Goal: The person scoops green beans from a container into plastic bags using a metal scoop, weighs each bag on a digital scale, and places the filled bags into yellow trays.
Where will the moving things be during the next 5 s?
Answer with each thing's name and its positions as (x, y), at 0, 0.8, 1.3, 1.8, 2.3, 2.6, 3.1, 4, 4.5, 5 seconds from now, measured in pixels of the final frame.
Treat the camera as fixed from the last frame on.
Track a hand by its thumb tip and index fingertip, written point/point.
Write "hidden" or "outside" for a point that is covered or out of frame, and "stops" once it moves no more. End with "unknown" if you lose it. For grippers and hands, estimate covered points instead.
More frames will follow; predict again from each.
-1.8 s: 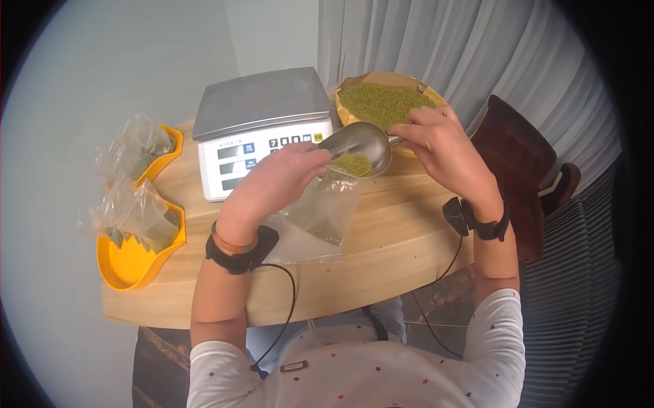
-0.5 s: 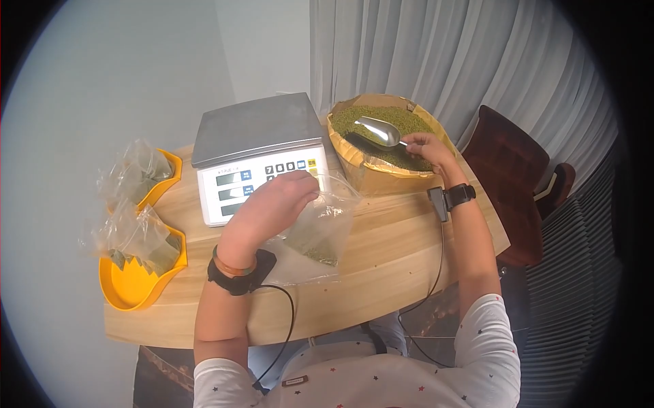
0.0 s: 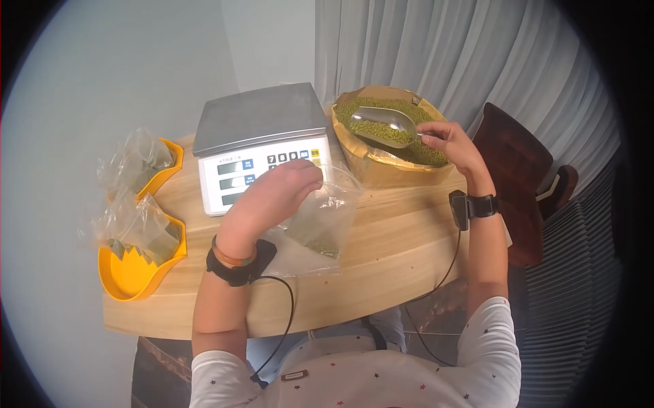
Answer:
metal scoop: (384, 125) (368, 132) (391, 138) (385, 127) (395, 124) (374, 146) (347, 173) (441, 154) stops
clear plastic zip bag: (325, 214) (319, 217) (321, 214) (326, 213) (328, 212) (326, 213) (320, 223) (350, 188) (268, 83) (258, 102)
left hand: (319, 186)/(313, 182) (315, 184)/(310, 182) (316, 185)/(311, 182) (317, 188)/(312, 183) (320, 189)/(317, 182) (319, 189)/(315, 182) (318, 193)/(313, 188) (310, 154)/(304, 155) (241, 36)/(234, 41) (222, 94)/(219, 88)
right hand: (421, 139)/(415, 132) (416, 138)/(407, 127) (423, 146)/(410, 135) (413, 147)/(406, 139) (424, 142)/(420, 135) (415, 149)/(407, 139) (391, 162)/(378, 152) (456, 152)/(452, 152) (441, 163)/(432, 142) (404, 230)/(381, 201)

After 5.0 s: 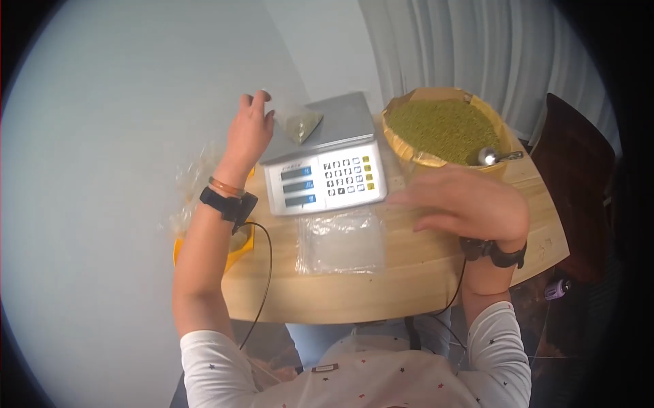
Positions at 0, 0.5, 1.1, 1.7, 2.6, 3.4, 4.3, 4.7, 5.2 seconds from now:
clear plastic zip bag: (296, 120) (297, 123) (297, 123) (297, 123) (292, 120) (206, 132) (184, 241) (185, 247) (185, 247)
clear plastic zip bag: (340, 243) (342, 239) (355, 230) (362, 231) (387, 196) (375, 219) (373, 227) (380, 216) (403, 194)
left hand: (271, 114)/(269, 109) (310, 244)/(297, 240) (326, 224)/(319, 223) (339, 217)/(341, 216) (285, 104)/(254, 98) (189, 122)/(202, 126) (167, 247)/(176, 246) (155, 230)/(145, 225) (358, 188)/(362, 171)
right hand: (417, 229)/(396, 201) (422, 207)/(406, 181) (363, 209)/(344, 192) (356, 204)/(344, 195) (407, 178)/(411, 168) (401, 186)/(407, 176) (396, 194)/(399, 184) (395, 188)/(399, 181) (393, 176)/(395, 178)

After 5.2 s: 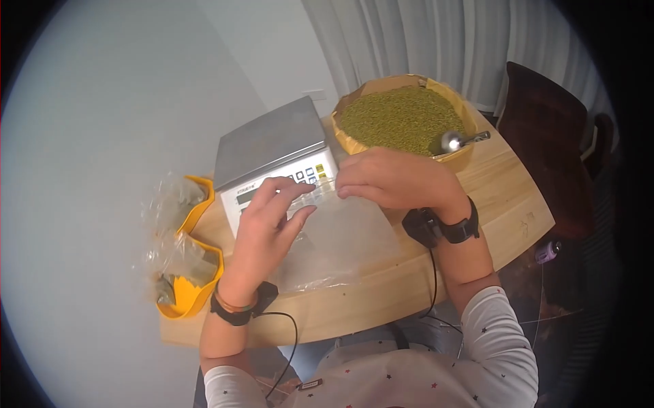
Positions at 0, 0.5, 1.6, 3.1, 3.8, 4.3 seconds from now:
metal scoop: (451, 142) hidden (392, 128) (353, 164) (404, 101) (389, 133)
clear plastic zip bag: (345, 226) (340, 215) (307, 227) (306, 242) (307, 237) (308, 235)
left hand: (307, 210)/(307, 192) (309, 192)/(305, 189) (283, 204)/(279, 200) (303, 213)/(304, 205) (300, 212)/(295, 209) (303, 211)/(299, 208)
right hand: (343, 192)/(347, 191) (411, 112)/(409, 104) (413, 132)/(412, 127) (390, 150)/(380, 144) (442, 107)/(428, 96) (424, 135)/(409, 127)

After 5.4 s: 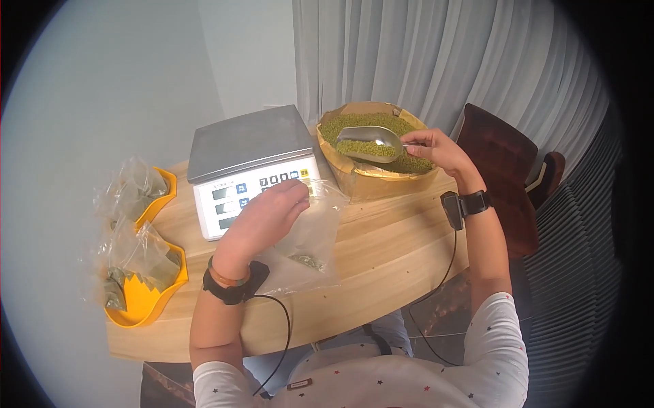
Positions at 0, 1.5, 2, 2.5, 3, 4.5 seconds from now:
metal scoop: (370, 144) (355, 149) (375, 133) (368, 142) (331, 180) (368, 135)
right hand: (406, 149)/(399, 143) (387, 157)/(373, 150) (400, 152)/(394, 146) (405, 150)/(397, 143) (379, 165)/(366, 155) (396, 154)/(389, 149)

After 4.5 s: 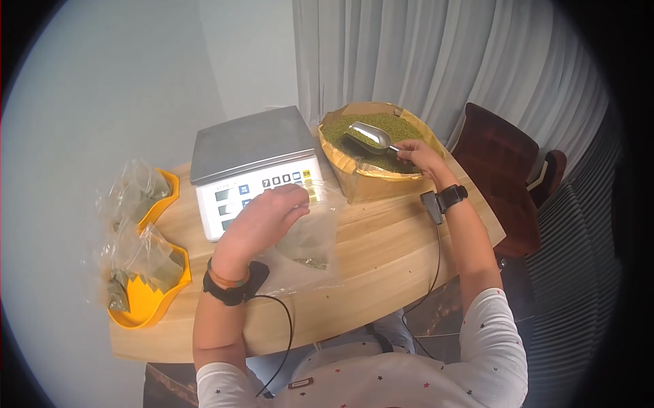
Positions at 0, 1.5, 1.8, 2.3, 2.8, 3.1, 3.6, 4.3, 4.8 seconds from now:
metal scoop: (370, 136) (390, 134) (375, 156) (369, 150) (375, 138) (374, 139) (338, 177) (411, 138) (411, 165)
clear plastic zip bag: (308, 230) (306, 231) (306, 230) (308, 230) (311, 229) (309, 230) (307, 239) (323, 221) (282, 131)
left hand: (306, 212)/(301, 205) (306, 212)/(301, 205) (306, 211)/(301, 206) (307, 213)/(302, 206) (307, 212)/(301, 205) (307, 212)/(301, 204) (307, 214)/(303, 205) (312, 195)/(307, 191) (255, 79)/(247, 82)
right hand: (397, 154)/(390, 149) (424, 140)/(411, 130) (409, 161)/(396, 153) (399, 161)/(389, 155) (406, 154)/(398, 147) (410, 151)/(401, 143) (385, 165)/(370, 159) (445, 141)/(434, 133) (427, 164)/(424, 159)

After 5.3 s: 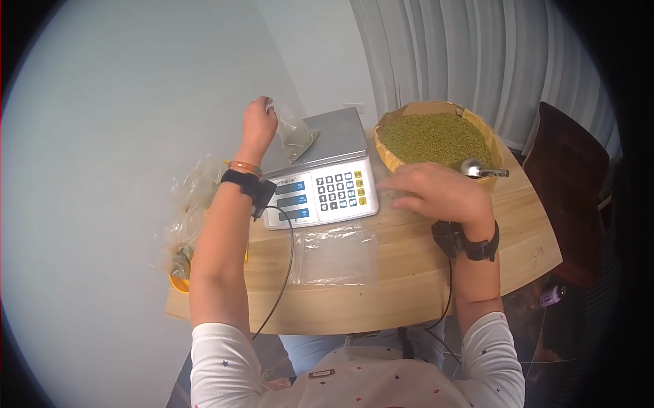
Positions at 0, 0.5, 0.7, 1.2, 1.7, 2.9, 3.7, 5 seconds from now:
clear plastic zip bag: (292, 135) (291, 140) (291, 140) (291, 140) (291, 140) (247, 172) (190, 259) (205, 253)
clear plastic zip bag: (334, 255) (334, 255) (334, 255) (332, 255) (353, 248) (354, 236) (361, 234) (400, 209)
left hand: (272, 106)/(270, 102) (292, 210)/(286, 210) (300, 252)/(284, 252) (304, 257)/(296, 255) (342, 228)/(342, 221) (240, 154)/(244, 167) (181, 254)/(171, 254) (341, 190)/(340, 187)
right hand: (398, 206)/(385, 188) (401, 208)/(386, 191) (396, 214)/(385, 195) (396, 217)/(380, 200) (363, 222)/(356, 212) (386, 211)/(388, 202) (390, 213)/(392, 203) (473, 154)/(468, 139)

